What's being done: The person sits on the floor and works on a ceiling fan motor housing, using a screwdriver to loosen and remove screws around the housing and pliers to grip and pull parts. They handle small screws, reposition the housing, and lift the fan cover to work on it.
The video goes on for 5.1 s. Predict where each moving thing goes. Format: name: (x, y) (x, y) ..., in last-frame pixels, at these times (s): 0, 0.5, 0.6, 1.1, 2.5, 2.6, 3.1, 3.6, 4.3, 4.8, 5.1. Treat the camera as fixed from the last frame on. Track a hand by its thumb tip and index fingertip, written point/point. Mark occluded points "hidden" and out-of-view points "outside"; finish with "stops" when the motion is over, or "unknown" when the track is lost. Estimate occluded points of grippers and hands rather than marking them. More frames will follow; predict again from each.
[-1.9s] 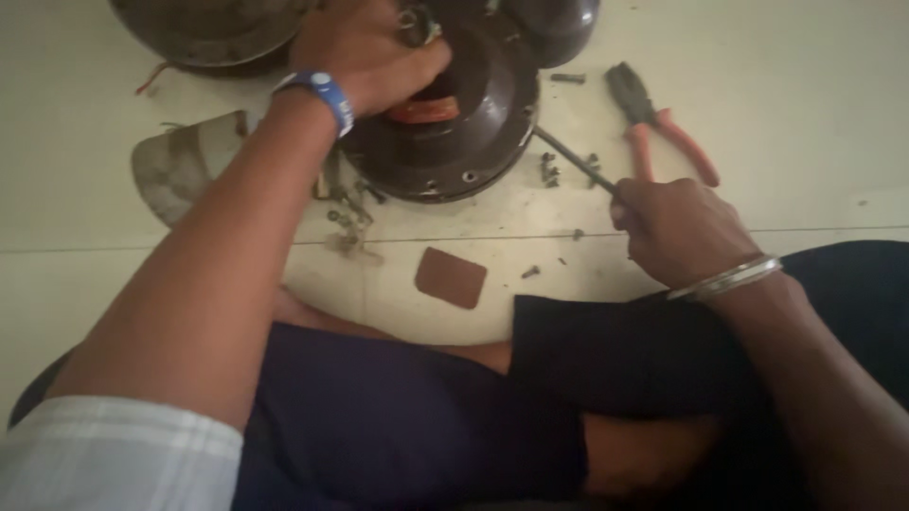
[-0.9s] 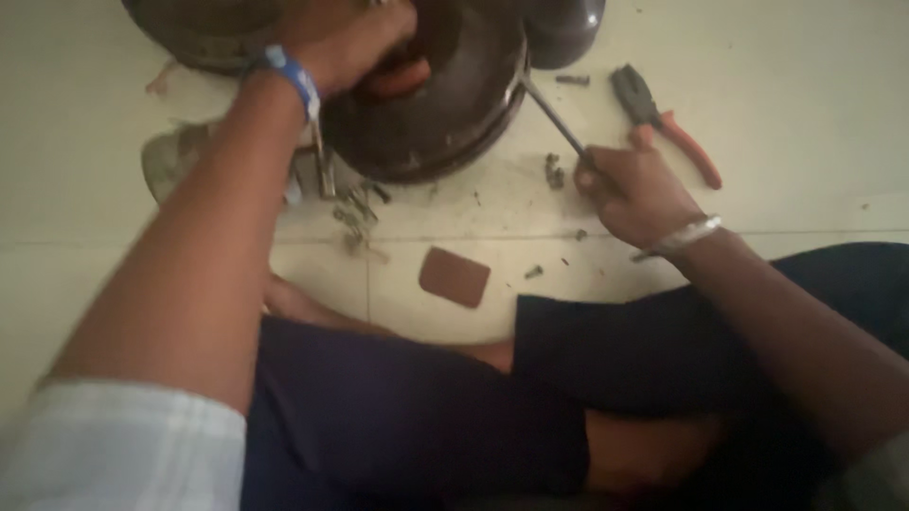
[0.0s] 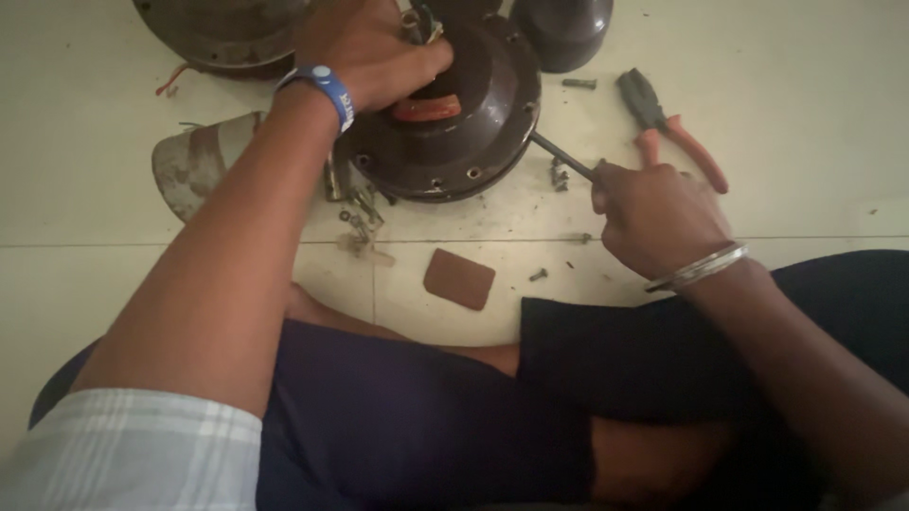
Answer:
dark brown fan motor housing with red label: (442, 102) (437, 104) (453, 99) (472, 69) (474, 158) (469, 161) (483, 159) (506, 153) (499, 144) (517, 131) (522, 139)
long metal screwdriver with loop handle: (602, 183) (595, 192) (609, 186) (622, 157) (607, 205) (605, 207) (595, 202) (628, 214) (615, 204) (641, 182) (644, 182)
left hand: (441, 52)/(399, 45) (439, 62)/(404, 44) (457, 53)/(418, 34) (492, 10)/outside (507, 135)/(486, 95) (502, 136)/(477, 95) (520, 139)/(492, 64) (558, 110)/(519, 30) (528, 23)/(505, 40) (549, 26)/(530, 42) (553, 44)/(535, 56)
right hand: (621, 211)/(611, 206) (604, 212)/(594, 203) (619, 204)/(608, 196) (634, 174)/(626, 164) (605, 225)/(608, 233) (613, 224)/(609, 232) (568, 199)/(573, 207) (616, 216)/(604, 209) (616, 209)/(601, 209) (643, 199)/(625, 198) (647, 206)/(636, 204)

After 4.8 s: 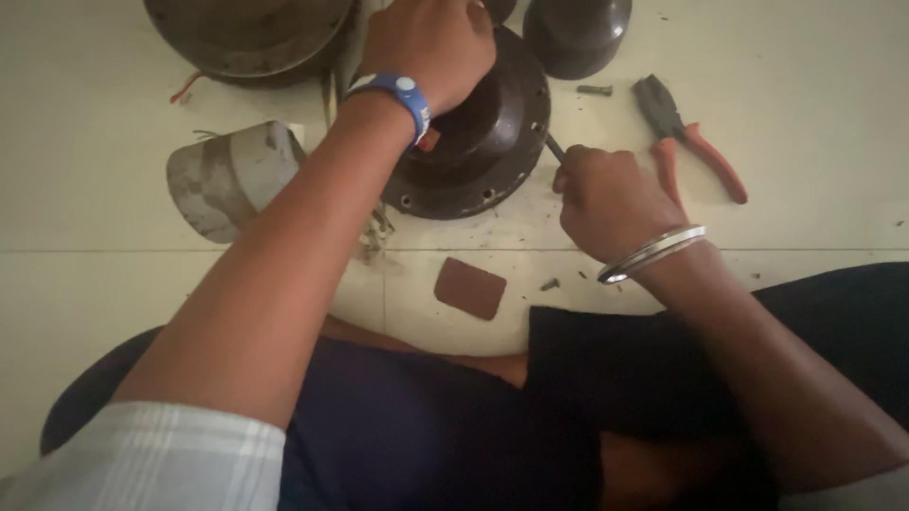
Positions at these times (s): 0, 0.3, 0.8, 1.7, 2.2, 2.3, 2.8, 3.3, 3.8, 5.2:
dark brown fan motor housing with red label: (453, 119) (458, 128) (462, 124) (471, 125) (474, 128) (468, 124) (487, 127) (488, 124) stops
long metal screwdriver with loop handle: (578, 175) (580, 174) (585, 180) (571, 191) (566, 192) (555, 188) (571, 189) (573, 185) (569, 182) (580, 175)
left hand: (477, 6)/(464, 25) (481, 26)/(468, 39) (498, 45)/(498, 40) (503, 63)/(495, 40) (499, 73)/(483, 88) (488, 77)/(477, 86) (505, 84)/(494, 91) (502, 82)/(492, 93) (508, 69)/(498, 59) (509, 66)/(501, 44)
right hand: (579, 192)/(563, 191) (582, 200)/(574, 198) (583, 192)/(572, 188) (564, 194)/(560, 188) (557, 193)/(554, 191) (546, 187)/(543, 185) (563, 183)/(558, 183) (562, 177)/(563, 176) (568, 181)/(558, 180) (573, 184)/(575, 164)

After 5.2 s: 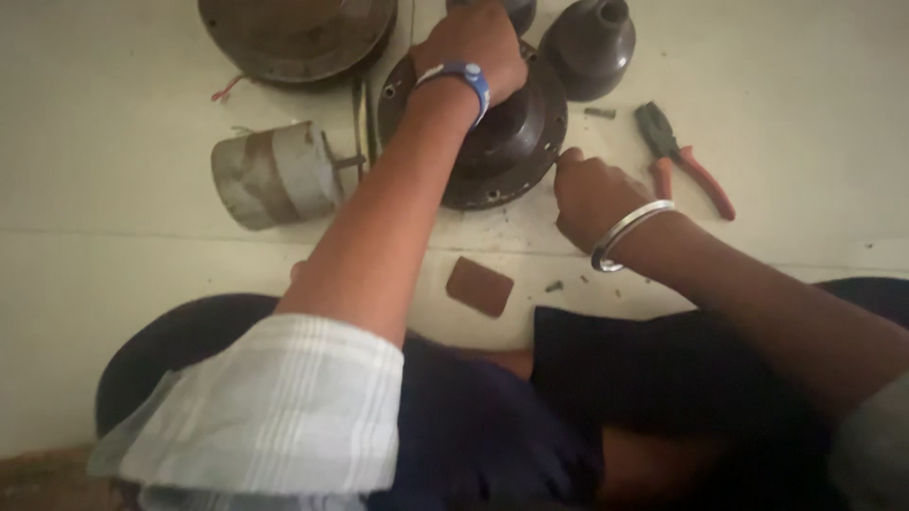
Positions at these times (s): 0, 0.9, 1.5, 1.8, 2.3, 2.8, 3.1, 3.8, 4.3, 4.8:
dark brown fan motor housing with red label: (473, 118) (464, 129) (439, 117) (452, 124) (456, 120) (457, 120) (462, 121) (462, 121) (471, 111) (471, 110)
long metal screwdriver with loop handle: (585, 190) (622, 165) (560, 243) (595, 235) (617, 220) (617, 219) (621, 217) (621, 207) (613, 175) (638, 143)
left hand: (502, 53)/(494, 28) (461, 39)/(442, 65) (433, 41)/(379, 30) (488, 73)/(458, 44) (471, 55)/(465, 63) (476, 59)/(466, 54) (507, 72)/(464, 22) (516, 60)/(452, 19) (487, 43)/(439, 32) (496, 47)/(470, 37)
right hand: (577, 201)/(579, 177) (629, 187)/(620, 191) (582, 264)/(571, 259) (618, 261)/(606, 255) (643, 251)/(635, 247) (644, 255)/(631, 249) (648, 257)/(635, 247) (653, 237)/(632, 227) (621, 198)/(606, 191) (665, 158)/(642, 161)

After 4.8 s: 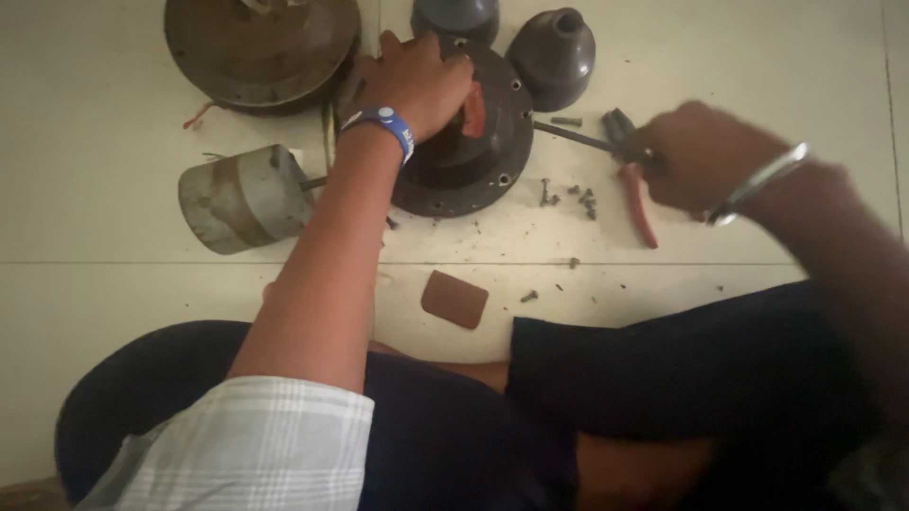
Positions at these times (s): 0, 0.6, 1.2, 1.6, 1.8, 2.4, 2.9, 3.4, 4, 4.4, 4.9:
dark brown fan motor housing with red label: (446, 126) (450, 134) (454, 134) (463, 134) (454, 136) (460, 136) (467, 137) (467, 142) (465, 120) (471, 116) (477, 116)
long metal screwdriver with loop handle: (619, 150) (616, 107) (594, 101) (611, 103) (642, 113) (624, 167) (642, 163) (647, 178) (632, 197) (617, 218) (652, 189)
left hand: (465, 61)/(439, 52) (460, 72)/(450, 45) (461, 73)/(455, 46) (461, 74)/(458, 46) (467, 79)/(456, 77) (461, 29)/(427, 65) (428, 64)/(413, 56) (401, 89)/(398, 71) (379, 88)/(374, 75) (382, 100)/(365, 92) (386, 107)/(374, 109)
right hand: (648, 165)/(625, 169) (633, 19)/(622, 45) (590, 26)/(578, 28) (590, 17)/(582, 26) (672, 32)/(644, 66) (626, 180)/(620, 186) (648, 177)/(651, 182) (666, 189)/(670, 209) (646, 219)/(646, 229) (621, 230)/(624, 237) (653, 217)/(641, 224)

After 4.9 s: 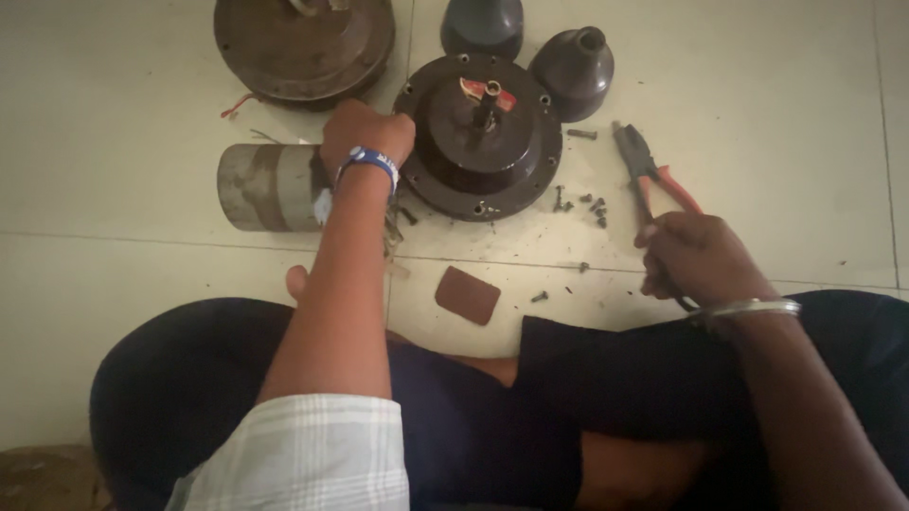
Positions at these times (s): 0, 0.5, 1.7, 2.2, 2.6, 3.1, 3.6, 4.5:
dark brown fan motor housing with red label: (477, 136) (476, 136) (472, 149) (475, 149) (478, 158) (481, 172) (489, 176) (504, 173)
long metal screwdriver with loop handle: (646, 217) (616, 225) (623, 250) stops
orange-handled pliers: (652, 173) (652, 173) (652, 173) (652, 173) (652, 173) (652, 173) (654, 181) (657, 191)
left hand: (389, 123)/(376, 125) (402, 134)/(380, 116) (384, 130)/(372, 117) (398, 113)/(389, 105) (405, 129)/(390, 123) (409, 138)/(392, 138) (406, 143)/(394, 138) (431, 134)/(405, 118)
right hand: (648, 245)/(635, 252) (611, 217)/(626, 232) (557, 177)/(555, 145) (539, 174)/(552, 169) (543, 190)/(551, 185) (556, 193)/(566, 173) (527, 49)/(534, 45) (655, 258)/(675, 193)

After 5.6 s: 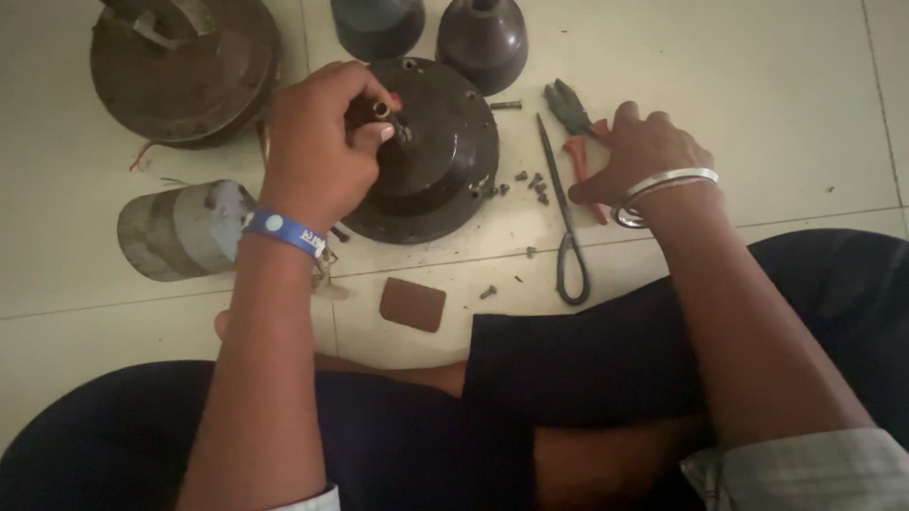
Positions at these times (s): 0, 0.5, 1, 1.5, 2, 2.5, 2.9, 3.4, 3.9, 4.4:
dark brown fan motor housing with red label: (411, 150) (408, 139) (410, 134) (409, 127) (409, 118) (405, 121) (401, 115) (393, 110) stops
orange-handled pliers: (587, 133) (586, 123) (586, 117) (587, 111) (587, 100) (577, 70) (499, 81) (448, 103) (399, 119) (371, 118)
left hand: (388, 127)/(385, 105) (407, 131)/(389, 105) (403, 123)/(394, 96) (384, 118)/(389, 92) (388, 113)/(384, 69) (404, 122)/(371, 103) (405, 110)/(384, 83) (389, 113)/(392, 81) (391, 115)/(394, 77) (375, 109)/(391, 74)
right hand: (579, 206)/(621, 131) (571, 201)/(621, 131) (571, 197)/(623, 129) (574, 191)/(625, 119) (574, 171)/(623, 123) (600, 116)/(599, 138) (542, 177)/(493, 136) (483, 197)/(435, 151) (450, 223)/(379, 175) (435, 228)/(346, 178)

